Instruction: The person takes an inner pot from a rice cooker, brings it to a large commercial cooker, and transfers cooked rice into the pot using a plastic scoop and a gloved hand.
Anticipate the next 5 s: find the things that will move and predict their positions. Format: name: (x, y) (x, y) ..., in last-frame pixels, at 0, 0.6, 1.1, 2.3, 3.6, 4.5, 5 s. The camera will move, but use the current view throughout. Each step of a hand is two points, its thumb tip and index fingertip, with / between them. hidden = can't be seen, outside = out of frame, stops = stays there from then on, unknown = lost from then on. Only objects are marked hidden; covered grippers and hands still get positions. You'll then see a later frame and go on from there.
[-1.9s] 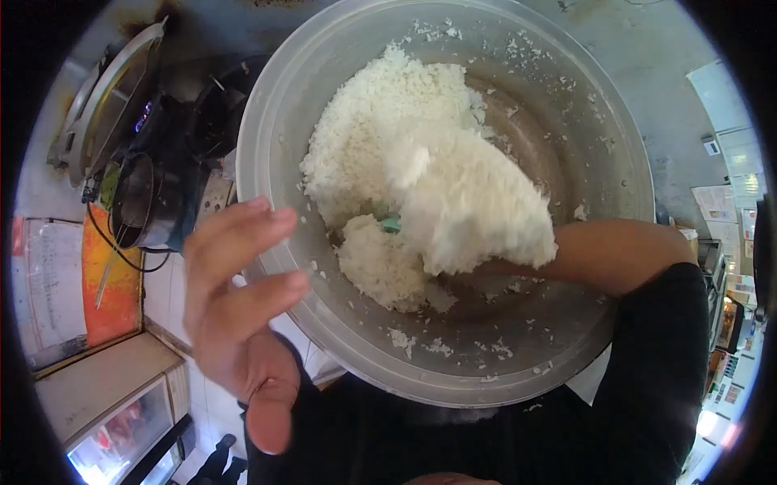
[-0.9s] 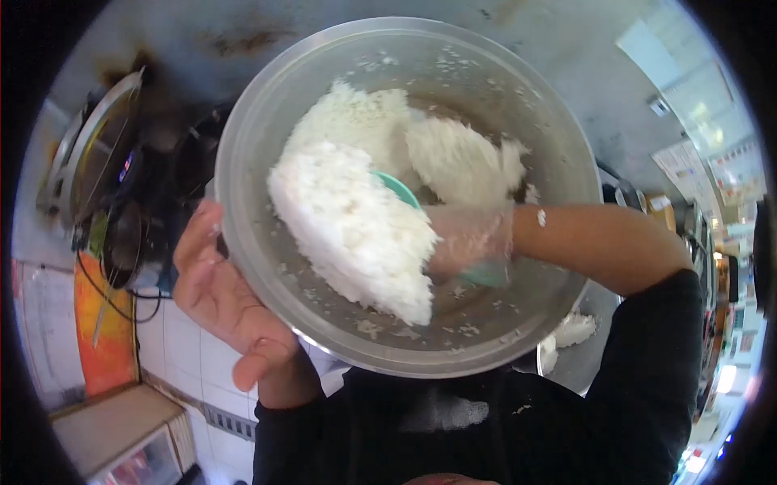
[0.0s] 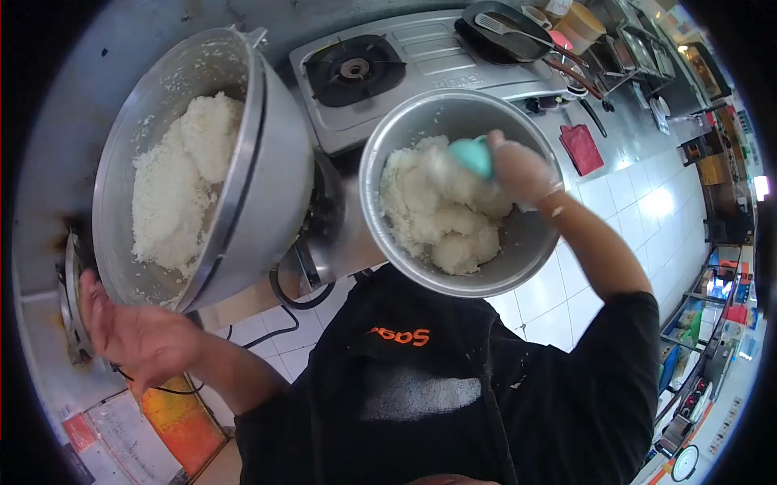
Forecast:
teal plastic scoop: (471, 156) (473, 142) (461, 138) (200, 101) (187, 222) (376, 178) (486, 169)
left hand: (137, 397)/(91, 300) (487, 231)/(452, 145) (147, 395)/(116, 235) (96, 353)/(75, 272) (100, 328)/(96, 279) (120, 378)/(95, 336) (224, 382)/(182, 353)
right hand: (498, 170)/(492, 148) (510, 141)/(504, 118) (488, 122)/(489, 112) (208, 86)/(211, 73) (199, 254)/(198, 253) (221, 119)/(217, 104) (512, 179)/(506, 168)

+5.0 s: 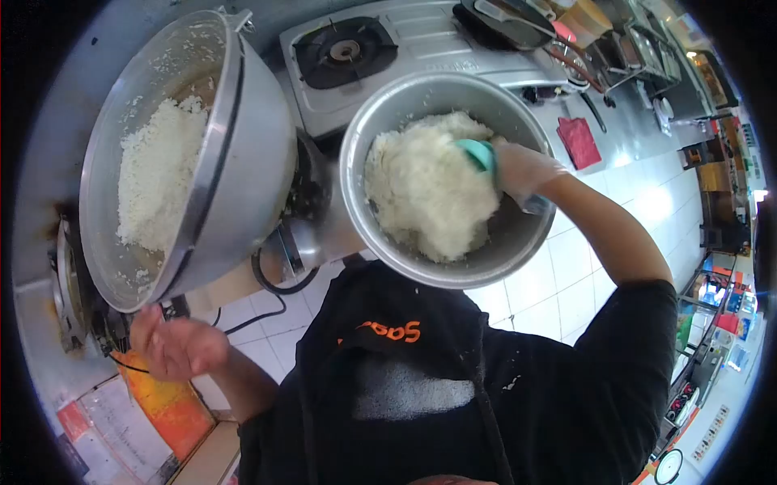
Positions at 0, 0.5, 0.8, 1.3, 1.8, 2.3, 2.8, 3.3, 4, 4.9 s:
teal plastic scoop: (477, 155) (506, 155) (478, 192) (455, 196) (521, 174) (625, 268) (591, 300) (557, 276) (596, 217) (417, 178)
left hand: (194, 370)/(153, 340) (357, 240)/(339, 197) (343, 195)/(342, 143) (356, 201)/(355, 140) (560, 377)/(589, 308) (571, 385)/(593, 364) (549, 344)/(566, 336) (518, 335)/(513, 323) (362, 293)/(358, 286) (111, 326)/(101, 298)
right hand: (504, 167)/(498, 155) (539, 163)/(532, 129) (501, 209)/(486, 161) (459, 237)/(453, 203) (524, 205)/(531, 156) (622, 275)/(630, 264) (591, 303)/(594, 299) (558, 280)/(562, 274) (596, 229)/(599, 210) (419, 210)/(423, 172)

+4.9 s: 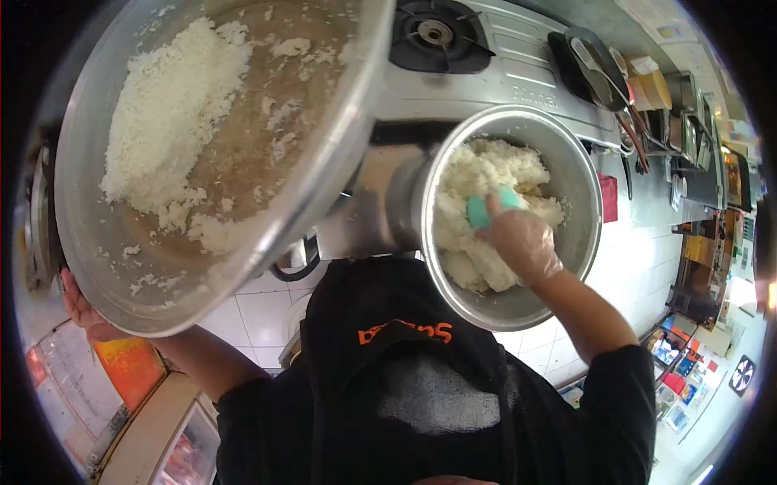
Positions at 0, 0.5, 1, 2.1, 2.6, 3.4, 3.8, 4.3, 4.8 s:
teal plastic scoop: (489, 207) (609, 182) (636, 34) (275, 173) (180, 209) outside (494, 231) (595, 4) (242, 83)
large metal commercial cooker pot: (222, 139) (222, 139) (211, 134) (164, 164) (163, 168) (244, 149) (228, 146) (208, 138) (137, 153)
left hand: (90, 329)/(73, 275) (81, 354)/(76, 284) (76, 351)/(85, 297) (68, 338)/(44, 267) (63, 331)/(45, 259) (93, 311)/(91, 274) (95, 306)/(90, 293) (201, 370)/(181, 333) (69, 346)/(41, 291)
right hand: (483, 241)/(496, 203) (596, 227)/(618, 154) (661, 91)/(651, 10) (288, 143)/(300, 133) (194, 185)/(202, 169) (571, 17)/outside (546, 248)/(545, 216) (642, 49)/outside (265, 56)/(266, 47)

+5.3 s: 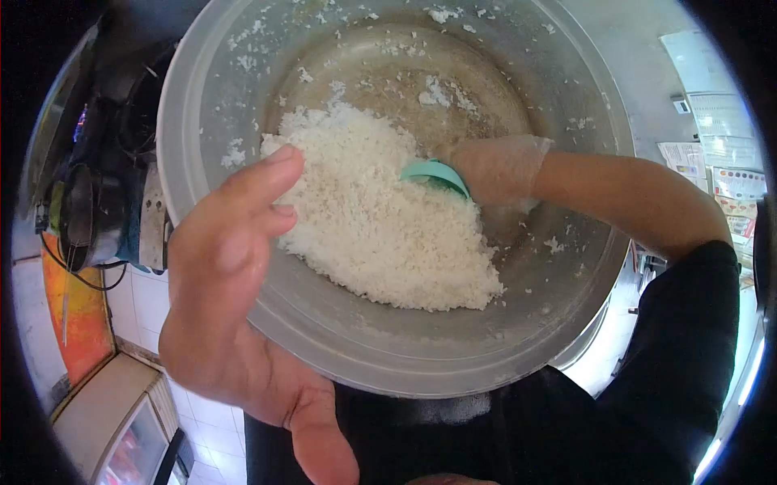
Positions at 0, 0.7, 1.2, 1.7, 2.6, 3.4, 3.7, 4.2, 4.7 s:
teal plastic scoop: (437, 177) (423, 193) (412, 194) (413, 181) hidden hidden (589, 262) (570, 258) (666, 302)
left hand: outside/(160, 213) (296, 460)/(178, 244) (284, 466)/(151, 301) (289, 461)/(267, 323) (422, 478)/(294, 230) unknown
right hand: (469, 190)/(459, 176) (447, 215)/(428, 192) (421, 238)/(386, 211) (418, 259)/(367, 207) (408, 253)/(371, 217) (521, 225)/(507, 200) (542, 237)/(525, 214) (528, 246)/(508, 227) (661, 273)/(648, 239)

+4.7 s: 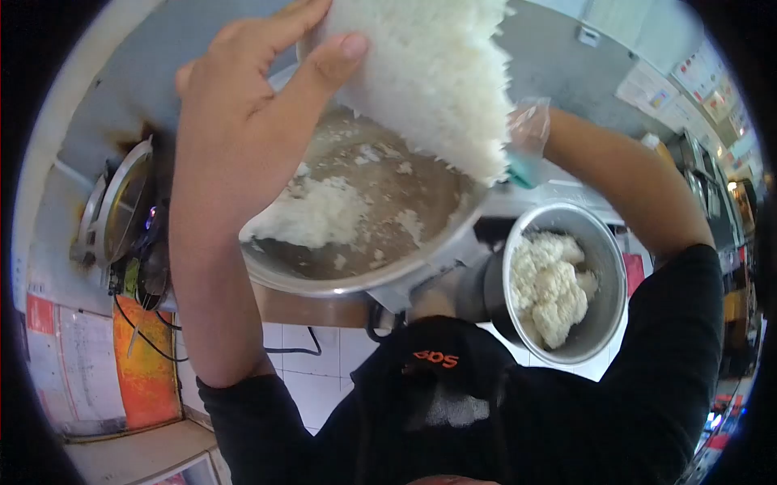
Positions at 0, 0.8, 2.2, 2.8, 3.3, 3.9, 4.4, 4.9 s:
teal plastic scoop: (522, 172) (577, 255) (560, 290) (585, 268) (368, 132) (303, 183) (357, 195) hidden
left hand: (361, 47)/(338, 0) (506, 297)/(517, 263) (511, 310)/(499, 280) (455, 370)/(441, 340) (182, 285)/(176, 234) (176, 283)/(180, 204) (176, 284)/(178, 208) (172, 273)/(181, 204)
right hand: (422, 145)/(397, 136) (598, 271)/(600, 255) (567, 300)/(570, 264) (594, 287)/(600, 248) (407, 121)/(388, 105) (321, 177)/(327, 178) (319, 216)/(315, 220) (385, 180)/(390, 180)

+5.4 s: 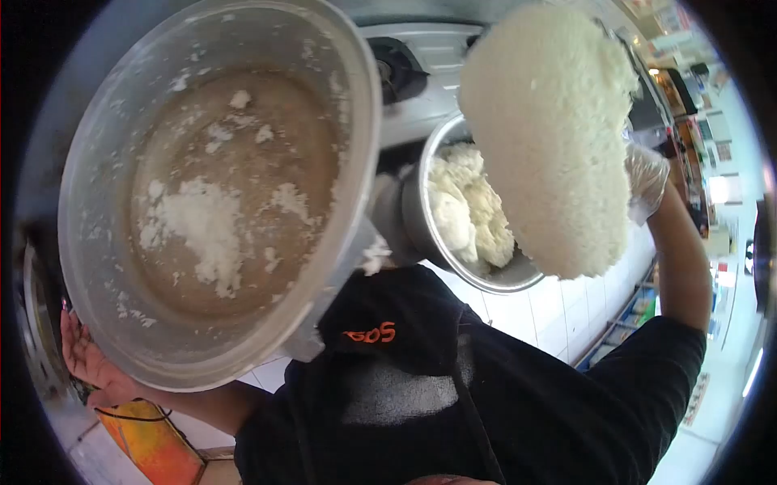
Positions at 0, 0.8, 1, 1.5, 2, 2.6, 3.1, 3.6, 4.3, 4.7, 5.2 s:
teal plastic scoop: hidden (568, 159) (544, 187) (536, 187) (513, 187) (540, 156) (554, 49) (217, 101) (253, 236) (192, 190) (200, 184)
large metal commercial cooker pot: (221, 194) (216, 183) (217, 180) (212, 180) (213, 183) (226, 174) (204, 191) stops
left hand: (85, 404)/(65, 325) (114, 414)/(86, 324) (184, 437)/(109, 350) (180, 435)/(126, 354) (172, 412)/(136, 355) (228, 353)/(183, 325) (390, 378)/(316, 353) (77, 404)/(51, 305) (110, 420)/(52, 295) (117, 418)/(45, 297) (104, 417)/(55, 295)
right hand: (578, 169)/(565, 151) (589, 178)/(588, 149) (581, 195)/(566, 160) (545, 197)/(551, 172) (517, 194)/(530, 182) (551, 173)/(560, 142) (560, 78)/(565, 17) (241, 86)/(238, 67) (235, 179)/(219, 181) (203, 154)/(189, 152) (208, 164)/(199, 164)

